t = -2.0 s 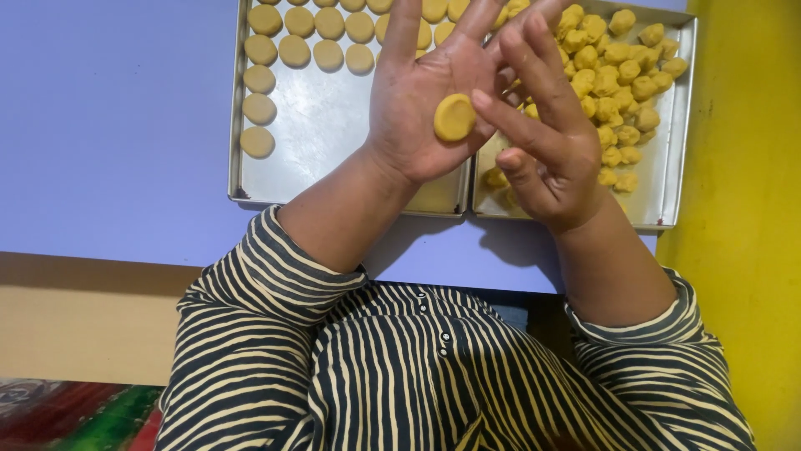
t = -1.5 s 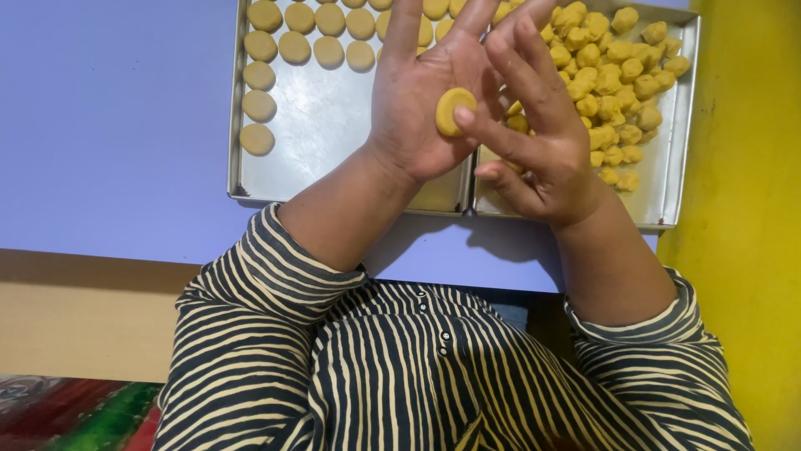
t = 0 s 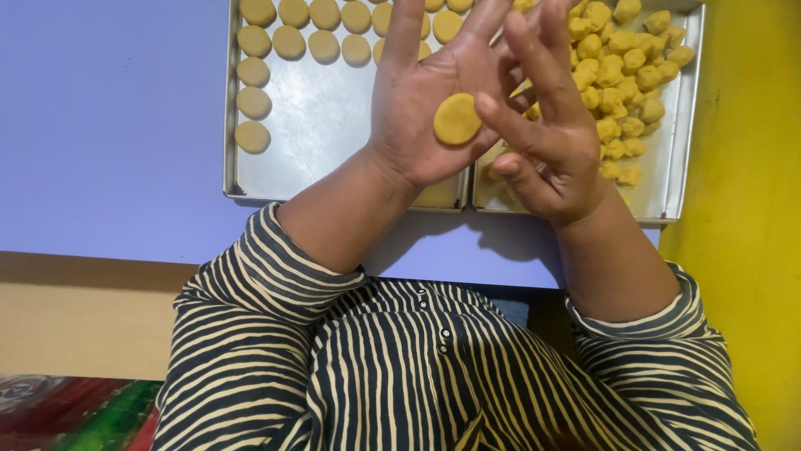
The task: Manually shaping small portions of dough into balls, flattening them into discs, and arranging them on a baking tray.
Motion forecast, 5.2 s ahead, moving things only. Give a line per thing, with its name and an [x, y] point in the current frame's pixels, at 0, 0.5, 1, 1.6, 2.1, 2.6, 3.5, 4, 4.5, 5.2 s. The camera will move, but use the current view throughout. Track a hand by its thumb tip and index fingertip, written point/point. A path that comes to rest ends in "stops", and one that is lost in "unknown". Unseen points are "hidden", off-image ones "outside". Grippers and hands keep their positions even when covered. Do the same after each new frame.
yellow dough disc: [457, 119] [454, 117] [467, 122] [481, 118] [529, 59] [305, 74] [274, 159] [277, 156] [285, 149] [285, 149]
left hand: outside outside outside [464, 16]/outside [519, 78]/[492, 70] [314, 82]/[279, 76] [273, 164]/[245, 143] [333, 101]/[302, 31] outside outside
right hand: [493, 164]/[459, 117] [496, 155]/[469, 104] [485, 129]/[477, 70] [488, 127]/[510, 95] [525, 73]/[565, 19] [547, 63]/[579, 15] [541, 66]/[567, 29] unknown

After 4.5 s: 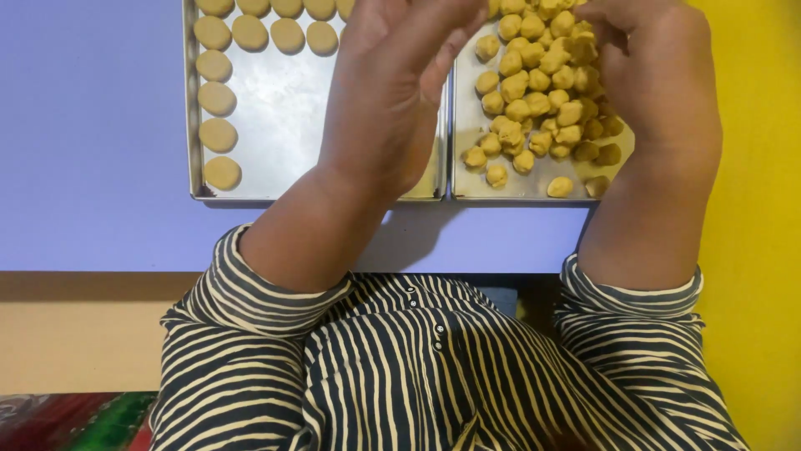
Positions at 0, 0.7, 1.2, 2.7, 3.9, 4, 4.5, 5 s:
yellow dough ball: hidden hidden [579, 57] hidden [438, 86] [414, 118] hidden hidden
left hand: [451, 5]/outside [421, 17]/outside [538, 65]/outside [342, 7]/outside [325, 10]/outside [345, 13]/outside [400, 14]/outside [400, 14]/outside
right hand: [600, 33]/[590, 3] [559, 60]/[560, 16] [535, 45]/[538, 29] [425, 184]/[401, 145] [446, 148]/[434, 93] [415, 201]/[393, 151] [417, 184]/[400, 136] [440, 139]/[430, 74]

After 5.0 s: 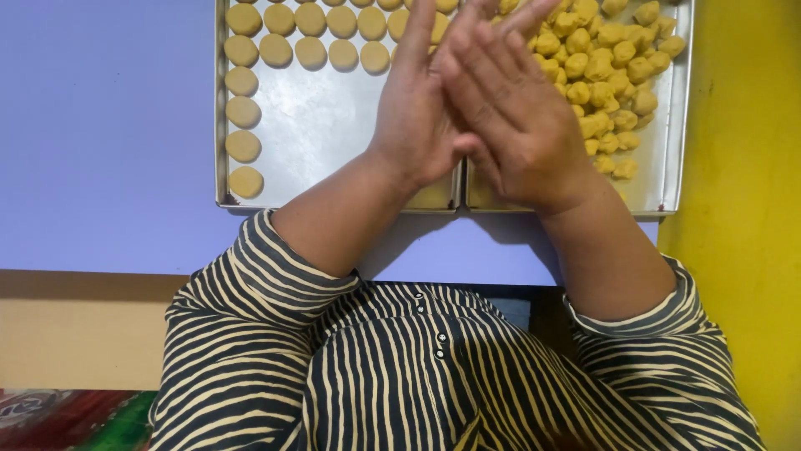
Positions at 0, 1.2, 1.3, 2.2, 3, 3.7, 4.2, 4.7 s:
yellow dough ball: hidden hidden [455, 75] [445, 92] [438, 93] [445, 93] [446, 102] [445, 104]
left hand: [413, 6]/outside [407, 12]/outside outside [364, 1]/outside outside outside [395, 1]/outside [390, 2]/outside
right hand: [448, 136]/[440, 68] [438, 147]/[431, 81] [454, 120]/[458, 50] [449, 150]/[441, 95] [442, 163]/[433, 97] [462, 145]/[439, 90] [448, 153]/[424, 104] [448, 136]/[431, 96]

